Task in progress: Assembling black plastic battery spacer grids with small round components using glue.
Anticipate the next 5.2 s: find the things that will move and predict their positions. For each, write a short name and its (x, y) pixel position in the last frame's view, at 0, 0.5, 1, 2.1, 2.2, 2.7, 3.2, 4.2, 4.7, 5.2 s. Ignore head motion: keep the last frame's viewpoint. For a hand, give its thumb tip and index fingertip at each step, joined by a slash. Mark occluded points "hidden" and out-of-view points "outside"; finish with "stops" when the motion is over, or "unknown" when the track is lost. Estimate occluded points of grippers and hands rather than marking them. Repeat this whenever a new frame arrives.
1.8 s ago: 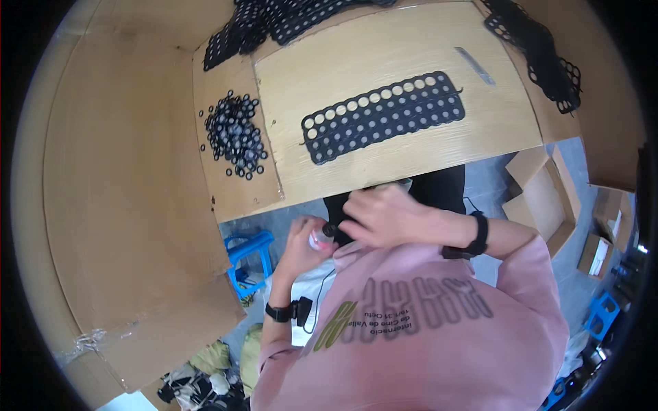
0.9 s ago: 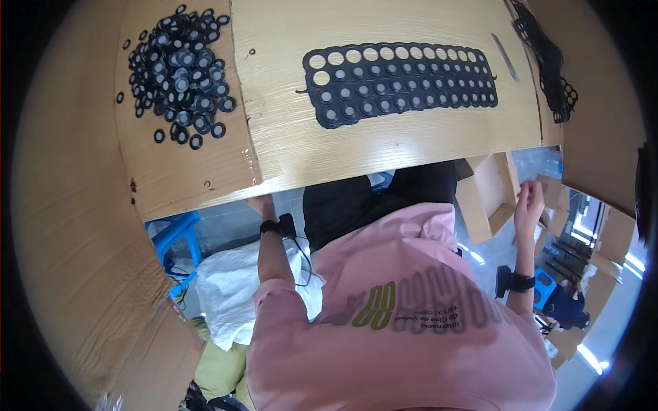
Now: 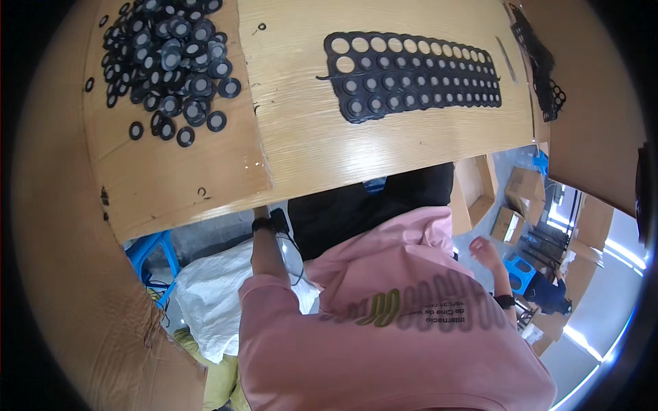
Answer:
black perforated grid sheet: (416, 75) (416, 75) (416, 75) (416, 75) (416, 75) (417, 68) (418, 80) (424, 86) stops
left hand: (252, 182)/(234, 187) (263, 238)/(241, 234) (504, 327)/(540, 362) (584, 155)/(583, 130) (448, 62)/(438, 35) (357, 78)/(334, 47) (369, 85)/(349, 60) (362, 82)/(359, 61) (367, 82)/(360, 69) (366, 80)/(359, 67)
right hand: (476, 244)/(475, 245) (410, 286)/(408, 287) (407, 295)/(405, 296) (438, 290)/(435, 290) (446, 287)/(443, 288) (495, 156)/(495, 151) (374, 76)/(361, 40) (385, 72)/(371, 62) (381, 75)/(372, 69) (379, 67)/(374, 61)

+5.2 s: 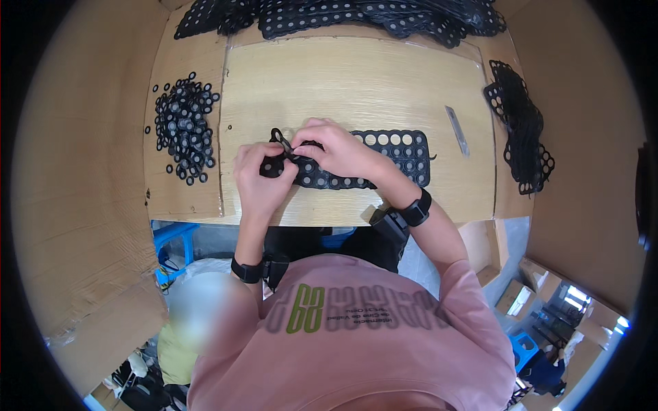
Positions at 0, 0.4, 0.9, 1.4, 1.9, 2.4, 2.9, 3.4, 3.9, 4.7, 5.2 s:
black perforated grid sheet: (347, 162) (352, 160) (362, 161) (368, 160) (370, 162) (361, 162) (371, 164) (374, 163) (379, 170) (399, 174) (389, 171)
small black round ring: hidden hidden hidden hidden (281, 152) (262, 155) (191, 128) hidden hidden hidden hidden
left hand: (288, 162)/(280, 155) (287, 153)/(277, 144) (283, 158)/(277, 149) (286, 157)/(279, 151) (279, 154)/(271, 143) (255, 153)/(250, 143) (191, 131)/(191, 124) (260, 146)/(259, 134) (284, 155)/(283, 147) (213, 134)/(214, 141) (246, 138)/(245, 129)
right hand: (297, 154)/(297, 149) (295, 148)/(292, 139) (292, 152)/(292, 139) (293, 155)/(291, 143) (292, 157)/(287, 147) (294, 151)/(289, 142) (303, 135)/(301, 122) (305, 155)/(295, 136) (302, 160)/(293, 143) (304, 158)/(292, 139) (307, 158)/(294, 129)

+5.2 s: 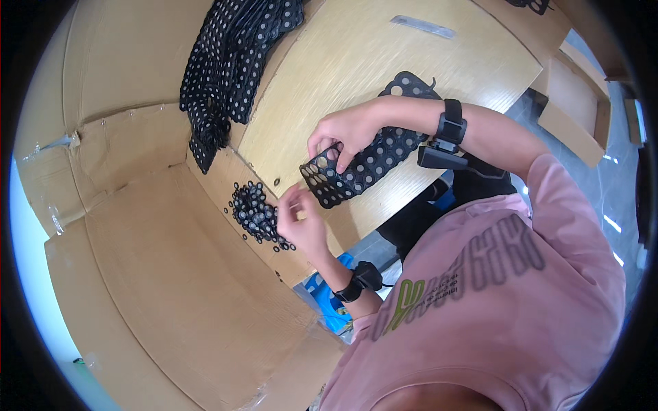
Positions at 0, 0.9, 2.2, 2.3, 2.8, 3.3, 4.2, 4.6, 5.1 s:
black perforated grid sheet: (370, 149) (373, 148) (370, 155) (370, 155) (370, 155) (370, 155) (361, 169) (362, 171) (370, 161)
small black round ring: hidden (346, 115) (345, 122) (344, 119) (344, 122) (332, 135) hidden hidden hidden
small black round ring: hidden hidden (296, 185) (302, 170) (316, 158) (316, 159) hidden hidden hidden
left hand: (297, 195)/(291, 190) (332, 186)/(330, 183) (294, 189)/(290, 184) (302, 177)/(297, 172) (317, 161)/(314, 159) (320, 162)/(314, 159) (248, 196)/(247, 194) (267, 202)/(258, 197) (351, 180)/(331, 171)
right hand: (343, 172)/(317, 161) (348, 184)/(314, 177) (348, 123)/(333, 115) (351, 126)/(339, 119) (352, 124)/(347, 118) (340, 134)/(338, 126) (349, 157)/(332, 143) (374, 145)/(352, 135) (373, 152)/(346, 139)

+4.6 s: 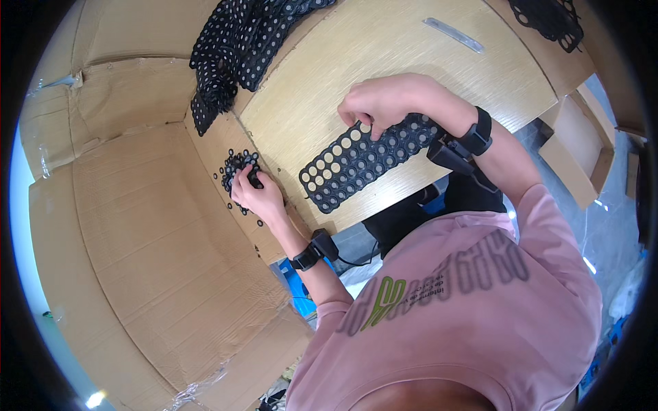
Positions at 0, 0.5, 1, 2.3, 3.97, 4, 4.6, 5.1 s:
black perforated grid sheet: (366, 157) (376, 149) (374, 149) (374, 153) (376, 141) (375, 142) (377, 145) (375, 150)
left hand: (260, 173)/(251, 167) (349, 166)/(331, 154) (350, 165)/(336, 161) (342, 165)/(329, 159) (267, 189)/(263, 181) (261, 190)/(258, 182) (334, 152)/(327, 144) (328, 160)/(326, 154)
right hand: (380, 136)/(359, 122) (378, 142)/(353, 124) (361, 157)/(344, 140) (350, 163)/(342, 161) (344, 141)/(341, 134) (346, 142)/(342, 133) (351, 156)/(345, 147) (351, 166)/(349, 153)

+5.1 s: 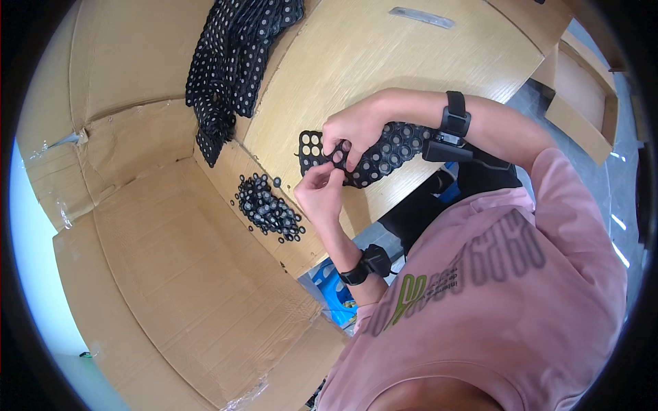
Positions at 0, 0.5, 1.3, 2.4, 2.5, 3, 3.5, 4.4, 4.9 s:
black perforated grid sheet: (368, 152) (359, 146) (362, 150) (361, 149) (360, 148) (360, 145) (363, 148) (351, 146) (350, 155)
small black round ring: hidden hidden (335, 157) (323, 174) (309, 183) hidden hidden hidden hidden
left hand: (332, 169)/(329, 164) (283, 186)/(286, 187) (333, 167)/(325, 155) (316, 176)/(319, 175) (300, 179)/(303, 181) (287, 183)/(276, 176) (337, 164)/(331, 154) (283, 190)/(272, 182) (336, 164)/(329, 159)
right hand: (353, 172)/(350, 159) (351, 151)/(343, 139) (346, 167)/(344, 154) (348, 165)/(345, 153) (344, 159)/(340, 148) (365, 148)/(357, 143) (353, 162)/(350, 152) (337, 151)/(340, 140) (336, 160)/(340, 156)

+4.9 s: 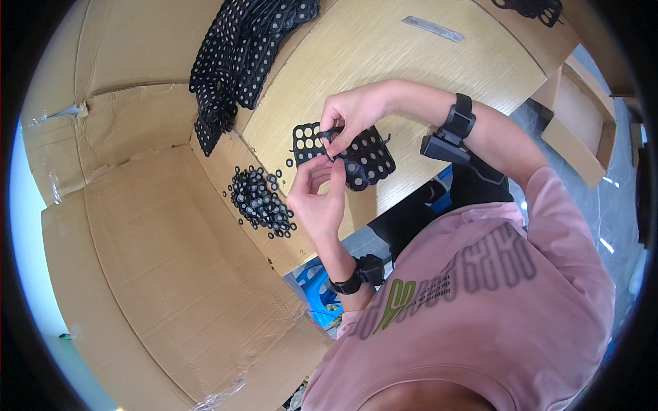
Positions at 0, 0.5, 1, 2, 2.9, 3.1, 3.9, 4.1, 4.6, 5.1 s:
small black round ring: hidden hidden hidden hidden hidden hidden hidden hidden (336, 158) (315, 177)
left hand: (336, 162)/(328, 157) (331, 165)/(336, 163) (299, 173)/(306, 174) (334, 163)/(329, 157) (299, 175)/(304, 171) (327, 165)/(326, 154) (283, 185)/(276, 180) (310, 168)/(301, 160) (334, 164)/(333, 160) (307, 175)/(312, 170)
right hand: (335, 158)/(340, 155) (350, 168)/(344, 165) (351, 156)/(346, 153) (350, 161)/(340, 161) (347, 152)/(338, 149) (351, 160)/(340, 156) (335, 143)/(336, 141) (332, 148)/(336, 147) (341, 162)/(343, 162) (338, 157)/(341, 157)

